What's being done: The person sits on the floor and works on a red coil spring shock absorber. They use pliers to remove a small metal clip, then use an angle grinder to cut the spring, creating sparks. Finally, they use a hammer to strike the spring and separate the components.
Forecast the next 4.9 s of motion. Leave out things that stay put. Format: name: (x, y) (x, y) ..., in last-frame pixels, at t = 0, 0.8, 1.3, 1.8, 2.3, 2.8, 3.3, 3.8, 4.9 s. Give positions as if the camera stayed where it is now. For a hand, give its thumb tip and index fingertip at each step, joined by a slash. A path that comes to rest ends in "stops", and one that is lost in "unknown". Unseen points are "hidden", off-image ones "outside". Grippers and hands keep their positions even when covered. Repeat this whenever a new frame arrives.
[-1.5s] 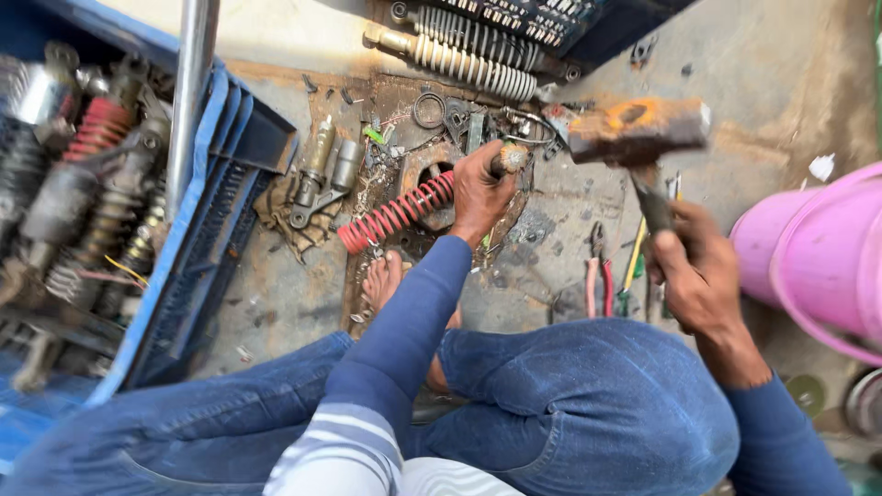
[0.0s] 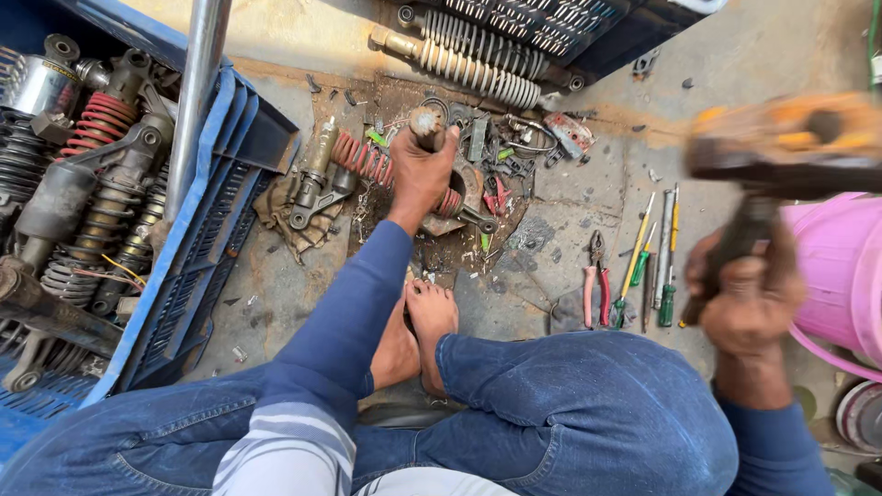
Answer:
rusty hammer: (779, 165) (546, 272) (519, 267) (519, 272) (519, 273) (523, 273) (562, 279) outside (555, 158)
steel chisel: (427, 131) (348, 198) (356, 203) (456, 125) (478, 128) (478, 132) (493, 151) (502, 161) (499, 160)
red coil spring shock absorber: (390, 171) (439, 193) (441, 188) (399, 199) stops
left hand: (457, 130)/(447, 149) (391, 196)/(392, 180) (419, 203)/(402, 174) (489, 119)/(464, 155) (513, 126)/(490, 147) (514, 131)/(493, 153) (529, 161)/(491, 170) (518, 182)/(501, 174) (514, 162)/(516, 136)
right hand: (738, 265)/(740, 217) (413, 302)/(410, 288) (415, 303)/(412, 288) (418, 302)/(416, 286) (436, 295)/(437, 278) (412, 296)/(411, 276) (546, 313)/(548, 292) outside (557, 230)/(585, 190)

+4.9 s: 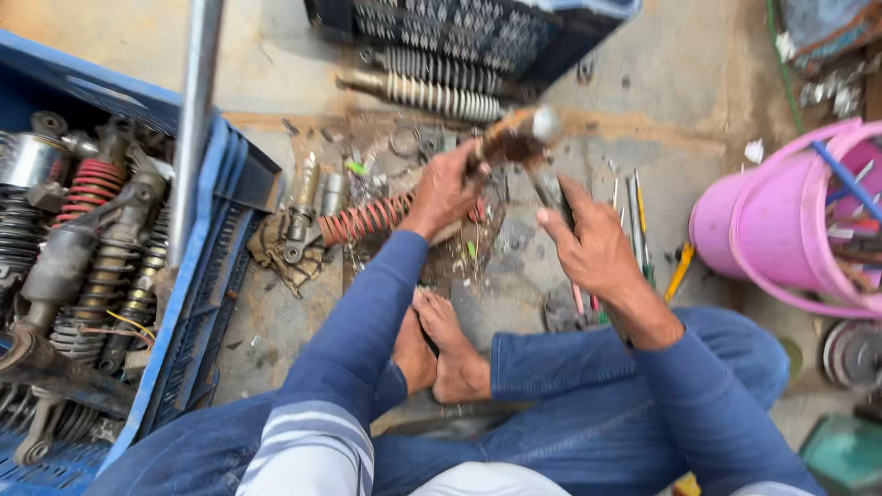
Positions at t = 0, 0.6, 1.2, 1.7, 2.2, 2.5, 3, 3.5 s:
rusty hammer: (526, 149) (744, 202) (732, 164) (595, 136) (579, 159) (536, 164) (576, 157) (591, 189)
steel chisel: (475, 163) (490, 158) (495, 170) (473, 151) (482, 161) (483, 162) (489, 183) (490, 192)
left hand: (489, 163)/(487, 140) (498, 154)/(493, 149) (504, 168)/(497, 150) (495, 147)/(490, 143) (501, 157)/(497, 165) (506, 162)/(509, 149) (503, 182)/(500, 183) (503, 191)/(504, 182)
right hand: (540, 210)/(557, 173) (720, 199)/(685, 217) (696, 203)/(668, 203) (613, 197)/(603, 218) (602, 220)/(605, 242) (569, 215)/(583, 222) (604, 220)/(595, 223) (612, 242)/(604, 228)

